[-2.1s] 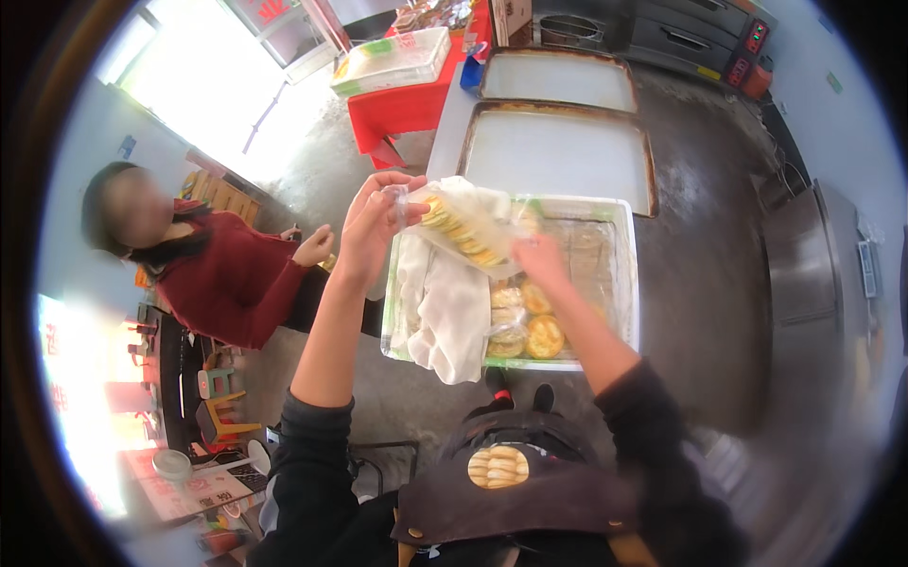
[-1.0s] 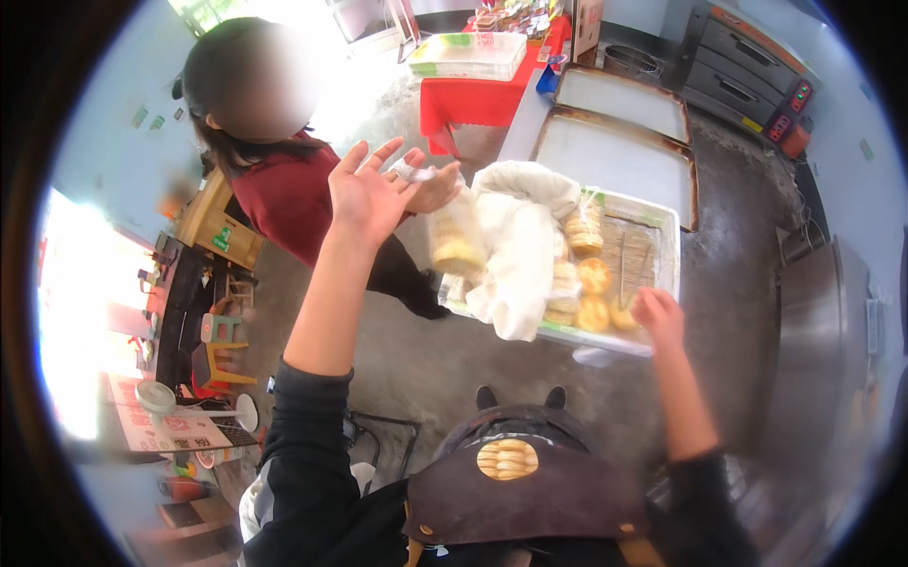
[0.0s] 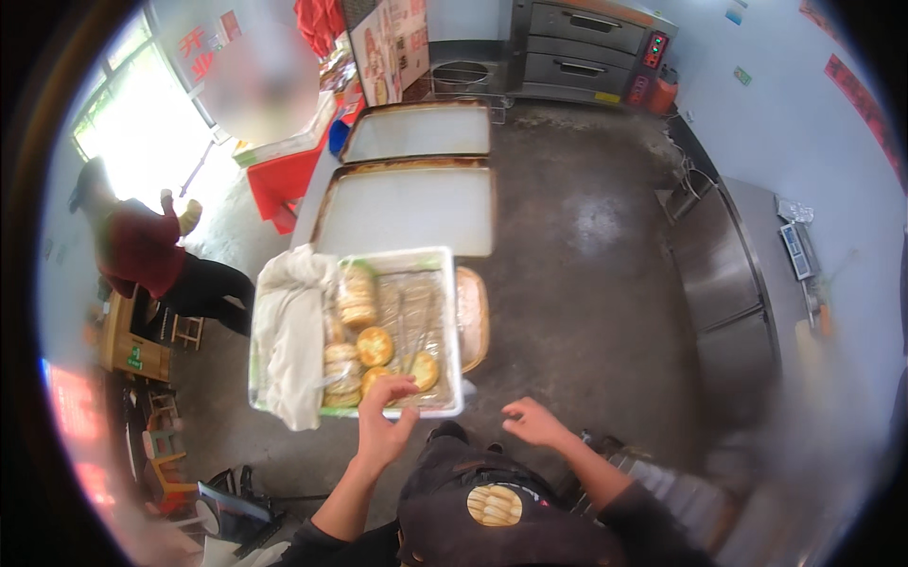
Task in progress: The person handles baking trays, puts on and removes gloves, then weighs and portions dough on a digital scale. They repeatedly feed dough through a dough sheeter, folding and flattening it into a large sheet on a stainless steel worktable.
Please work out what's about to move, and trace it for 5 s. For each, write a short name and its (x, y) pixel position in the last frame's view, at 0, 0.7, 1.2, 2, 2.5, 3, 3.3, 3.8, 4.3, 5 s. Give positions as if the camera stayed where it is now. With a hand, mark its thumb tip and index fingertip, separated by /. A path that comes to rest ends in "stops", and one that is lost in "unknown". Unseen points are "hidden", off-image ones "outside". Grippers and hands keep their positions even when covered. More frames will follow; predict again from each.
left hand: (412, 408)/(411, 389) (563, 166)/(576, 169) (533, 166)/(528, 151) (599, 250)/(588, 259) (577, 240)/(572, 240) (453, 258)/(446, 272) (450, 259)/(445, 264) (560, 229)/(555, 237) (612, 169)/(607, 179) (620, 116)/(619, 128)
right hand: (506, 426)/(505, 410) (560, 199)/(548, 204) (541, 147)/(537, 170) (497, 215)/(491, 215) (445, 245)/(432, 248) (449, 250)/(434, 254) (454, 242)/(442, 244) (567, 195)/(555, 201) (598, 171)/(600, 186) (603, 101)/(603, 114)

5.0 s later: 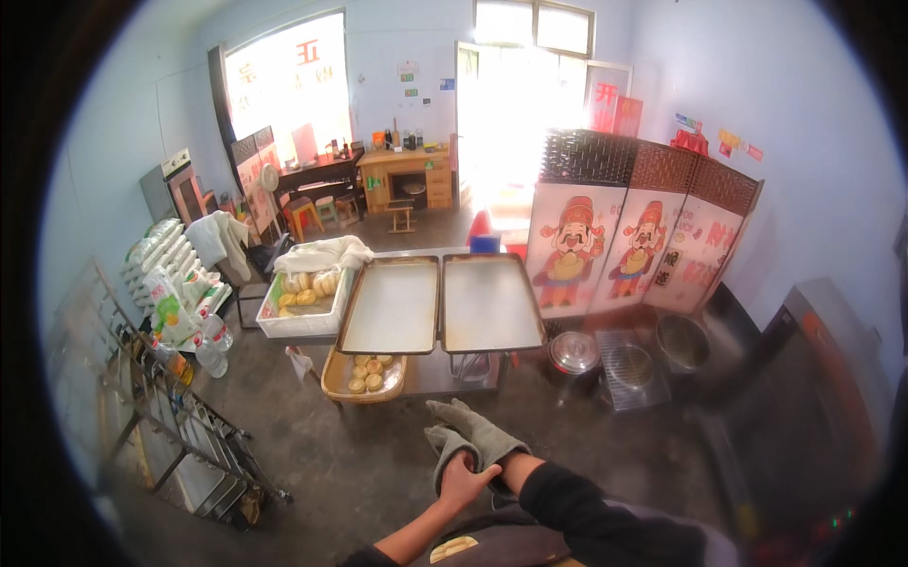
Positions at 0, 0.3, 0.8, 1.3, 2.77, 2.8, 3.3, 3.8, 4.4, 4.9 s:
metal baking tray with browned rim: (392, 305) (392, 305) (392, 305) (392, 305) (401, 331) (399, 336) (354, 461) (289, 490) (191, 425) (185, 402)
left hand: (495, 466)/(470, 464) (459, 439)/(449, 433) (407, 332)/(434, 324) (423, 296)/(442, 303) (373, 371)/(384, 372) (373, 378)/(383, 379) (331, 516)/(343, 513) (319, 562)/(322, 562) (213, 493)/(215, 495) (191, 442)/(199, 434)
right hand: (436, 393)/(419, 396) (460, 367)/(443, 371) (492, 303)/(469, 303) (429, 309)/(424, 310) (452, 353)/(456, 360) (450, 355)/(453, 362) (380, 442)/(366, 454) (313, 462)/(311, 474) (208, 404)/(213, 416) (260, 368)/(264, 374)

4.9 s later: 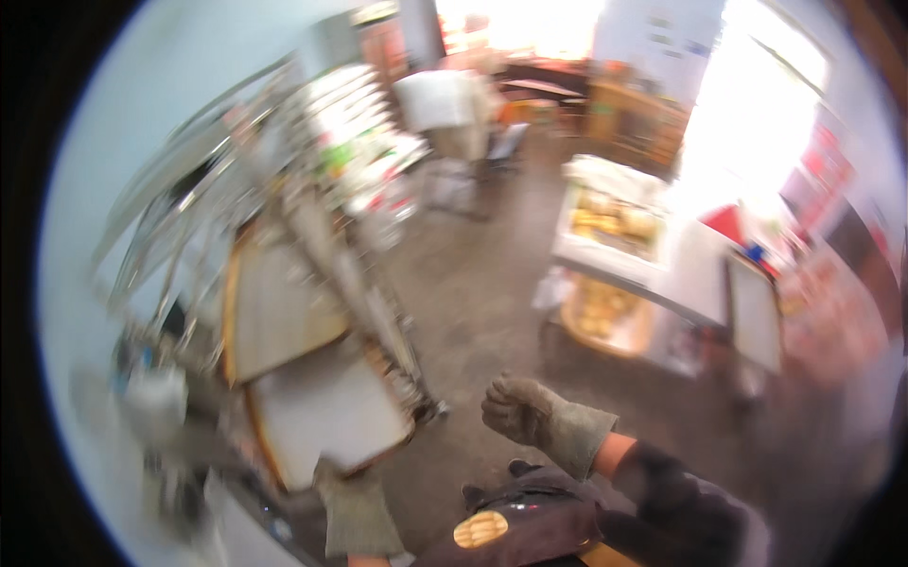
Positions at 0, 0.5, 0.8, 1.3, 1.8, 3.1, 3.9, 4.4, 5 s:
metal baking tray with browned rim: (324, 404) (315, 381) (311, 363) hidden hidden hidden (253, 328) stops
metal baking tray with browned rim: (753, 312) (753, 312) (753, 312) (753, 312) (753, 312) (680, 421) (405, 515) (327, 420) (349, 358)
left hand: (320, 456)/(333, 438) (314, 359)/(327, 351) (283, 360)/(292, 353) (466, 424)/(467, 426) (702, 387)/(699, 384) (671, 503)/(661, 506) outside (289, 508)/(297, 509) (254, 398)/(264, 396)
right hand: (502, 388)/(492, 387) (659, 472)/(655, 472) (677, 460)/(675, 462) (705, 492)/(705, 495) (729, 488)/(726, 485) (770, 436)/(752, 420) (517, 542)/(489, 523) (371, 451)/(361, 428) (301, 373)/(299, 377)

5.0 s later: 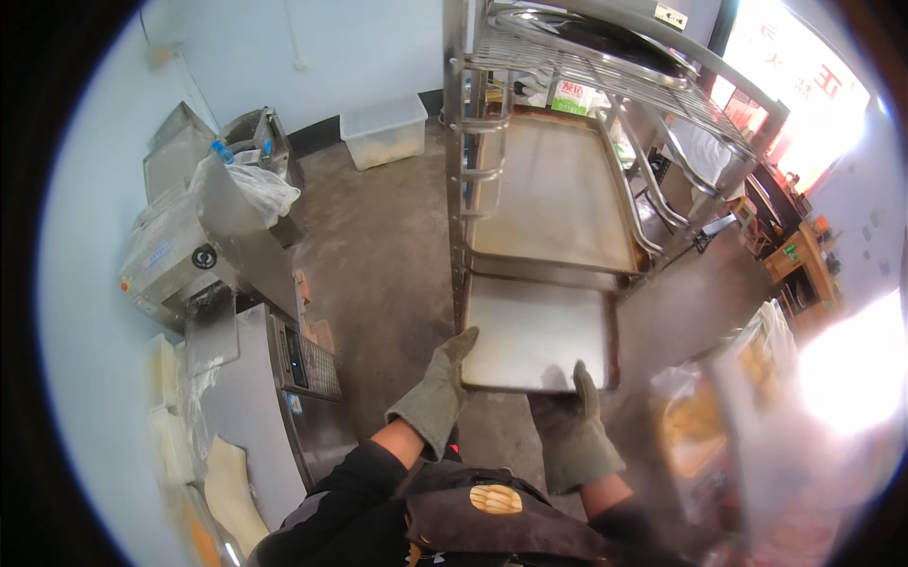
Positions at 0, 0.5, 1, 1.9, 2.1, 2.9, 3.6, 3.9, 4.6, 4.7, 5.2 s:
metal baking tray with browned rim: (539, 323) (528, 319) (486, 317) stops
wheeled steel tray rack: (553, 191) (553, 191) (566, 198) (678, 255) (706, 290) (425, 251) stops
wicker basket of pastries: (695, 425) (695, 425) (695, 425) (695, 425) (695, 425) (695, 425) (695, 425) (695, 425) (695, 425) (705, 408) (702, 406)
left hand: (474, 333)/(480, 333) (451, 302)/(449, 300) (460, 279)/(456, 276) (557, 313)/(547, 307) (587, 377)/(579, 368) (703, 468)/(703, 466) (715, 455)/(719, 454) (704, 457)/(707, 457) (659, 439)/(655, 440) (674, 421)/(666, 420) (676, 430)/(662, 425)
right hand: (583, 367)/(566, 361) (536, 300)/(545, 293) (656, 322)/(656, 316) (701, 302)/(685, 294) (723, 335)/(707, 325) (714, 505)/(706, 503) (715, 479)/(712, 481) (717, 455)/(714, 455) (709, 475)/(717, 483) (708, 478)/(711, 483) (708, 486)/(708, 493)

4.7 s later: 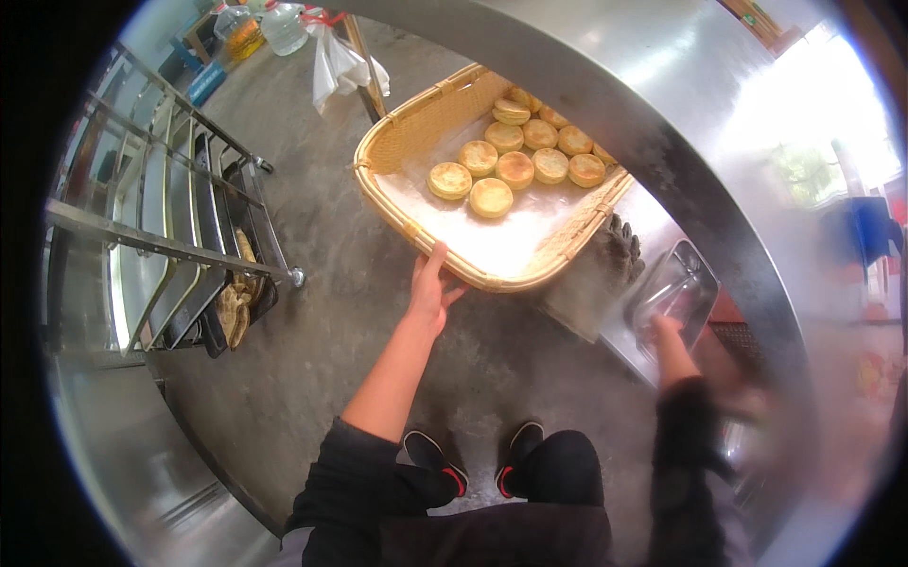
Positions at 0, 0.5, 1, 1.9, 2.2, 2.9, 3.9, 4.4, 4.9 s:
wicker basket of pastries: (492, 181) (483, 181) (443, 155) (443, 155) hidden hidden hidden hidden hidden
small steel pan with tongs: (672, 295) (669, 306) (661, 321) hidden hidden hidden hidden hidden hidden
flattened sheet of dough: hidden hidden hidden hidden hidden hidden (95, 465) hidden (121, 502)
left hand: (441, 250)/(444, 252) (461, 267)/(438, 265) (347, 560)/(346, 556) (158, 516)/(164, 499) (137, 548)/(136, 537) unknown
right hand: (652, 316)/(666, 322) (655, 342)/(662, 350) (652, 351)/(667, 355) outside/(149, 554) (95, 454)/(101, 449) unknown

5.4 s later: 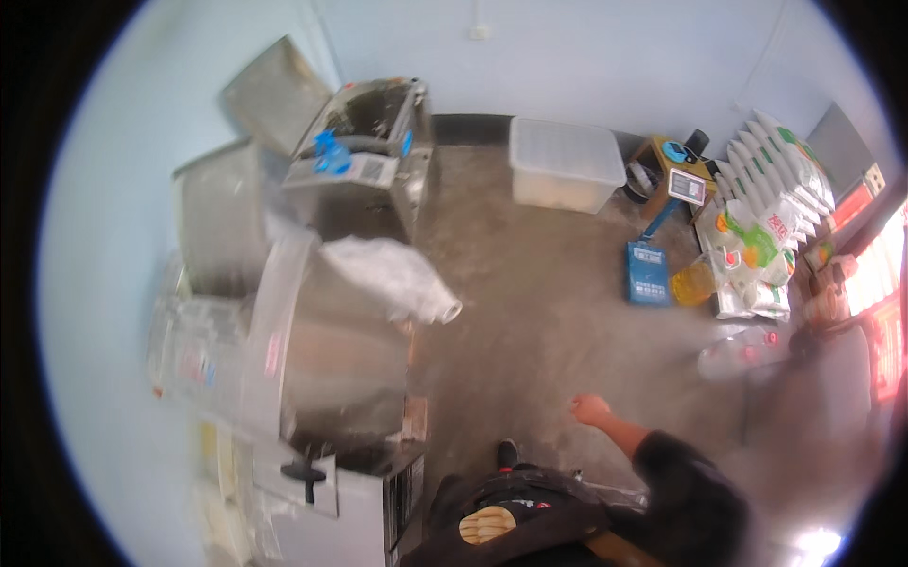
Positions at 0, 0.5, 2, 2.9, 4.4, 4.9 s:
translucent plastic bin lid: (566, 150) (566, 150) (570, 126) (574, 114) (574, 114) hidden
large dough lump in plastic bag: hidden hidden (526, 199) (526, 199) (510, 152) (496, 339)
left hand: (424, 484)/(415, 479) (476, 289)/(477, 295) (503, 112)/(503, 116) (532, 157)/(531, 153) (516, 115)/(512, 124) (497, 380)/(491, 371)
right hand: (571, 413)/(572, 408) (630, 323)/(630, 321) (638, 129)/(637, 133) (589, 197)/(597, 200) (556, 106)/(541, 113) (513, 310)/(506, 334)

